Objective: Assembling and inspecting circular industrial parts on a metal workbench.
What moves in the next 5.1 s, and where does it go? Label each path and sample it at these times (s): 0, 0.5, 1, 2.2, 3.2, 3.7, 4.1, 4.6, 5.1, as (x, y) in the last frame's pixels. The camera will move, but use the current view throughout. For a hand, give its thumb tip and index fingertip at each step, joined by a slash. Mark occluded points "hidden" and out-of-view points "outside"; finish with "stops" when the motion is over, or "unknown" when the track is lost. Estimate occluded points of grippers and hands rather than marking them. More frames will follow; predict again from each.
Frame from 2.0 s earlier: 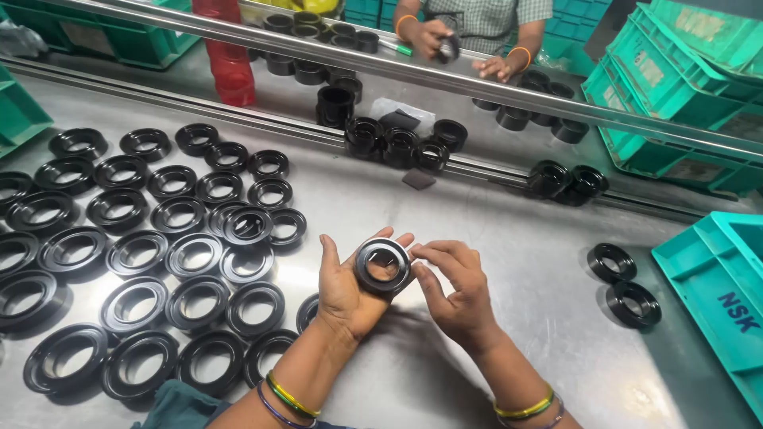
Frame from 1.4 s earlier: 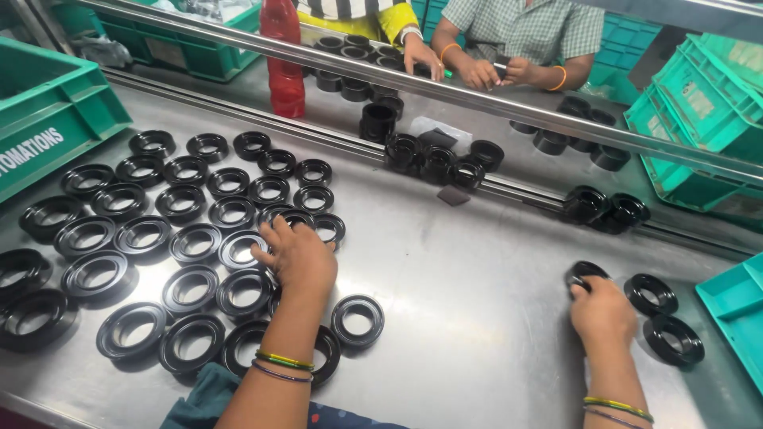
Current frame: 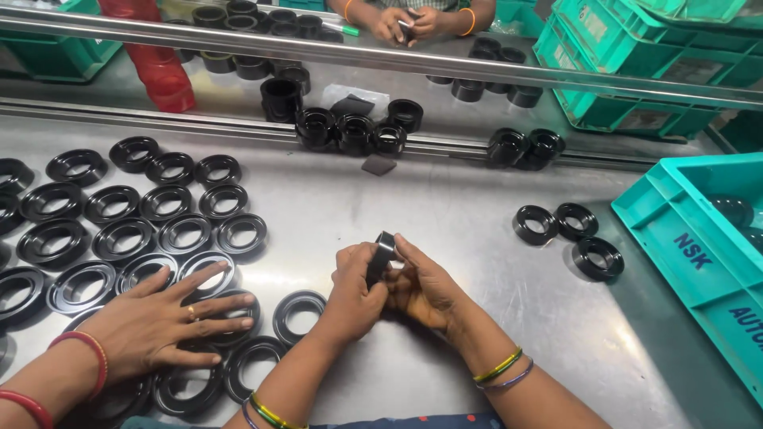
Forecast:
black metal ring: (380, 259) (381, 254) (360, 249) (417, 279) (541, 261) stops
black metal ring: (300, 317) (300, 317) (300, 317) (300, 317) (334, 243) (354, 252) stops
left hand: (377, 286)/(383, 248) (380, 283)/(386, 246) (334, 238)/(351, 244) (389, 255)/(399, 262) (355, 260)/(345, 242) (360, 276)/(366, 246) (358, 275)/(366, 243) (360, 275)/(366, 241) (366, 273)/(364, 240)
right hand: (399, 239)/(376, 256) (379, 264)/(379, 226) (393, 241)/(377, 247) (414, 303)/(401, 270) (372, 228)/(342, 251) (379, 228)/(358, 243) (379, 224)/(362, 245) (380, 229)/(360, 245) (366, 245)/(362, 222)

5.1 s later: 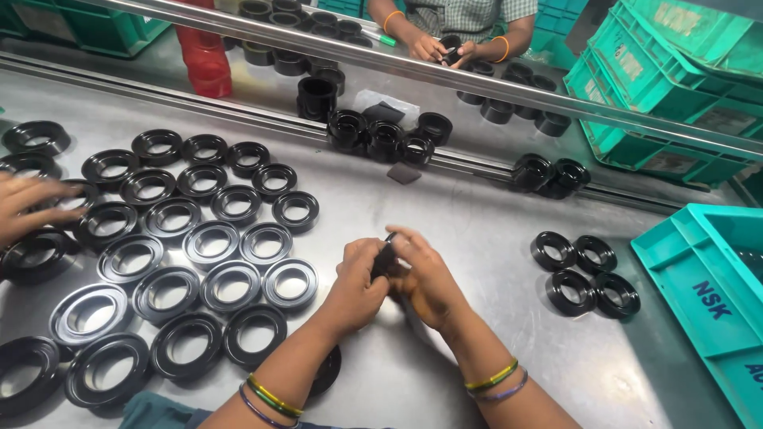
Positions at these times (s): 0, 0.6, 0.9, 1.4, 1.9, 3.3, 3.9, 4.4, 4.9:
black metal ring: (385, 256) (368, 251) (391, 264) (358, 252) (367, 261) (597, 251) stops
black metal ring: (266, 244) (266, 244) (266, 244) (266, 244) (266, 244) (302, 219) (388, 251) (393, 254) (397, 253)
left hand: (382, 280)/(385, 246) (333, 233)/(357, 248) (370, 240)/(388, 264) (328, 235)/(356, 238) (310, 223)/(381, 229) (297, 209)/(308, 213) (384, 274)/(392, 248) (383, 283)/(396, 254) (383, 279)/(393, 254)
right hand: (389, 251)/(386, 228) (394, 258)/(379, 253) (404, 229)/(386, 261) (383, 265)/(379, 244) (359, 298)/(350, 271) (446, 233)/(446, 216) (399, 242)/(382, 243) (412, 236)/(384, 241) (409, 239)/(394, 238)

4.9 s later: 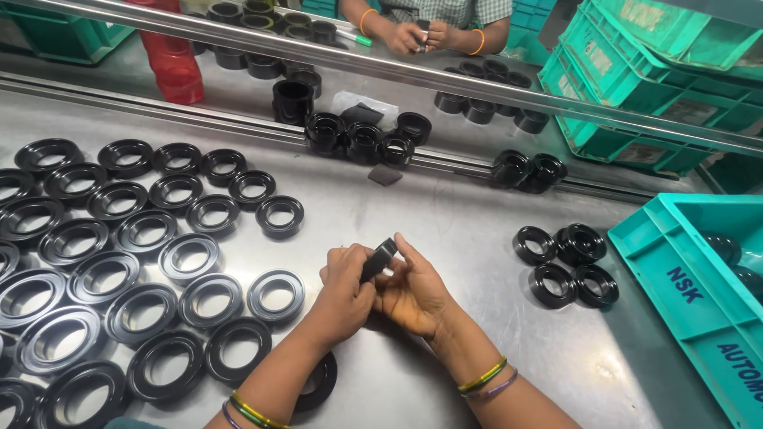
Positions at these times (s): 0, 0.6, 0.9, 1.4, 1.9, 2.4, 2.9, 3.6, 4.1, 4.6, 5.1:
black metal ring: (378, 260) (373, 258) (364, 258) (335, 261) (431, 246) (533, 243) (537, 232) stops
black metal ring: (280, 216) (280, 216) (280, 216) (280, 216) (280, 216) (289, 236) (316, 237) (389, 275) (375, 278) (376, 271) (364, 272)
left hand: (366, 286)/(376, 259) (369, 278)/(375, 259) (324, 239)/(357, 256) (275, 233)/(342, 219) (349, 240)/(344, 225) (314, 261)/(292, 245) (340, 248)/(329, 239) (374, 306)/(388, 271) (371, 299)/(380, 266) (373, 298)/(381, 266) (363, 275)/(364, 268)
right hand: (390, 243)/(376, 243) (399, 245)/(377, 251) (389, 252)/(374, 259) (359, 269)/(351, 255) (431, 270)/(425, 254) (521, 258)/(532, 230) (467, 231)/(480, 198) (404, 243)/(370, 266) (374, 277)/(377, 244) (390, 259)/(372, 249) (399, 252)/(379, 265)

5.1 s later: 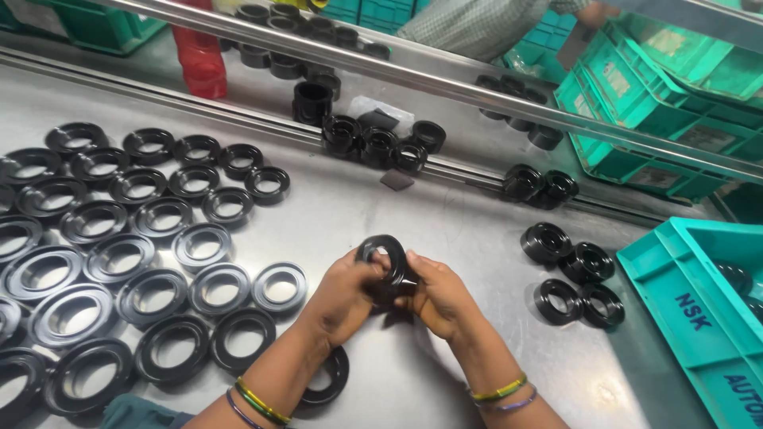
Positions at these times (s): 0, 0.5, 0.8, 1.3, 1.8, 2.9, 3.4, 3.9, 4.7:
black metal ring: (381, 263) (385, 267) (368, 261) (380, 266) (504, 241) stops
black metal ring: (279, 287) (279, 287) (279, 287) (279, 287) (313, 271) (396, 270) (400, 261) (399, 261) (387, 256)
left hand: (378, 267)/(380, 261) (367, 248)/(381, 269) (340, 242)/(370, 243) (339, 231)/(391, 245) (333, 296)/(302, 286) (385, 292)/(399, 260) (387, 289)/(401, 260) (387, 292)/(404, 261) (370, 249)/(381, 256)
right hand: (414, 249)/(393, 260) (404, 246)/(390, 260) (382, 281)/(390, 238) (385, 302)/(378, 266) (494, 258)/(498, 245) (408, 251)/(385, 254) (413, 255)/(394, 251) (400, 260)/(394, 238) (413, 254)/(394, 256)

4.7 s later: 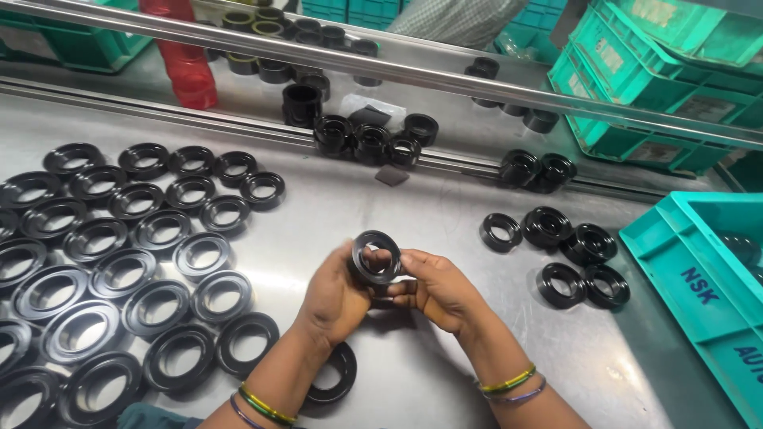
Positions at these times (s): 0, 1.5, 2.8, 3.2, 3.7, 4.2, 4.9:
black metal ring: (377, 256) (391, 248) (510, 222) stops
black metal ring: (203, 255) (203, 255) (335, 234) (390, 259) (405, 253) (392, 259) (398, 258)
left hand: (361, 251)/(373, 256) (321, 224)/(374, 230) (337, 233)/(341, 234) (383, 283)/(392, 253) (406, 277)/(409, 258) (370, 235)/(387, 259) (388, 274)/(398, 271)
right hand: (405, 252)/(387, 255) (393, 278)/(384, 256) (397, 256)/(389, 251) (414, 239)/(381, 258) (421, 232)/(387, 265) (408, 238)/(378, 268) (403, 250)/(385, 264)

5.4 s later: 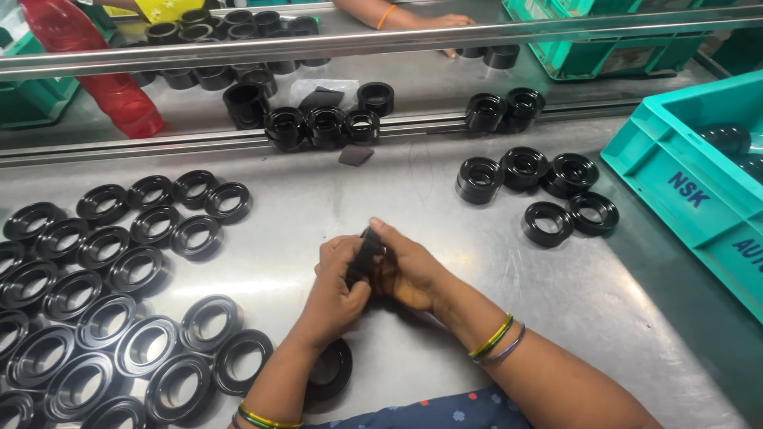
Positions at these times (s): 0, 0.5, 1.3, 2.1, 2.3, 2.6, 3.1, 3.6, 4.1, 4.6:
black metal ring: (365, 253) (361, 250) (360, 248) (333, 259) (300, 272) (304, 283) (335, 276) (582, 216) (607, 201) (563, 213)
black metal ring: hidden hidden (182, 285) (182, 285) (182, 285) (182, 285) (182, 285) (219, 264) (248, 247) (297, 252)
left hand: (361, 287)/(369, 244) (361, 280)/(365, 246) (363, 280)/(365, 247) (303, 243)/(333, 253) (281, 250)/(308, 242) (277, 241)/(321, 241) (276, 232)/(345, 233) (279, 245)/(244, 231) (270, 260)/(248, 254) (324, 252)/(315, 241)
right hand: (374, 220)/(355, 241) (362, 238)/(353, 233) (354, 252)/(350, 232) (336, 277)/(342, 251) (334, 299)/(328, 278) (310, 308)/(301, 273) (352, 310)/(339, 282) (579, 233)/(586, 215) (594, 221)/(602, 200) (385, 207)/(384, 186)

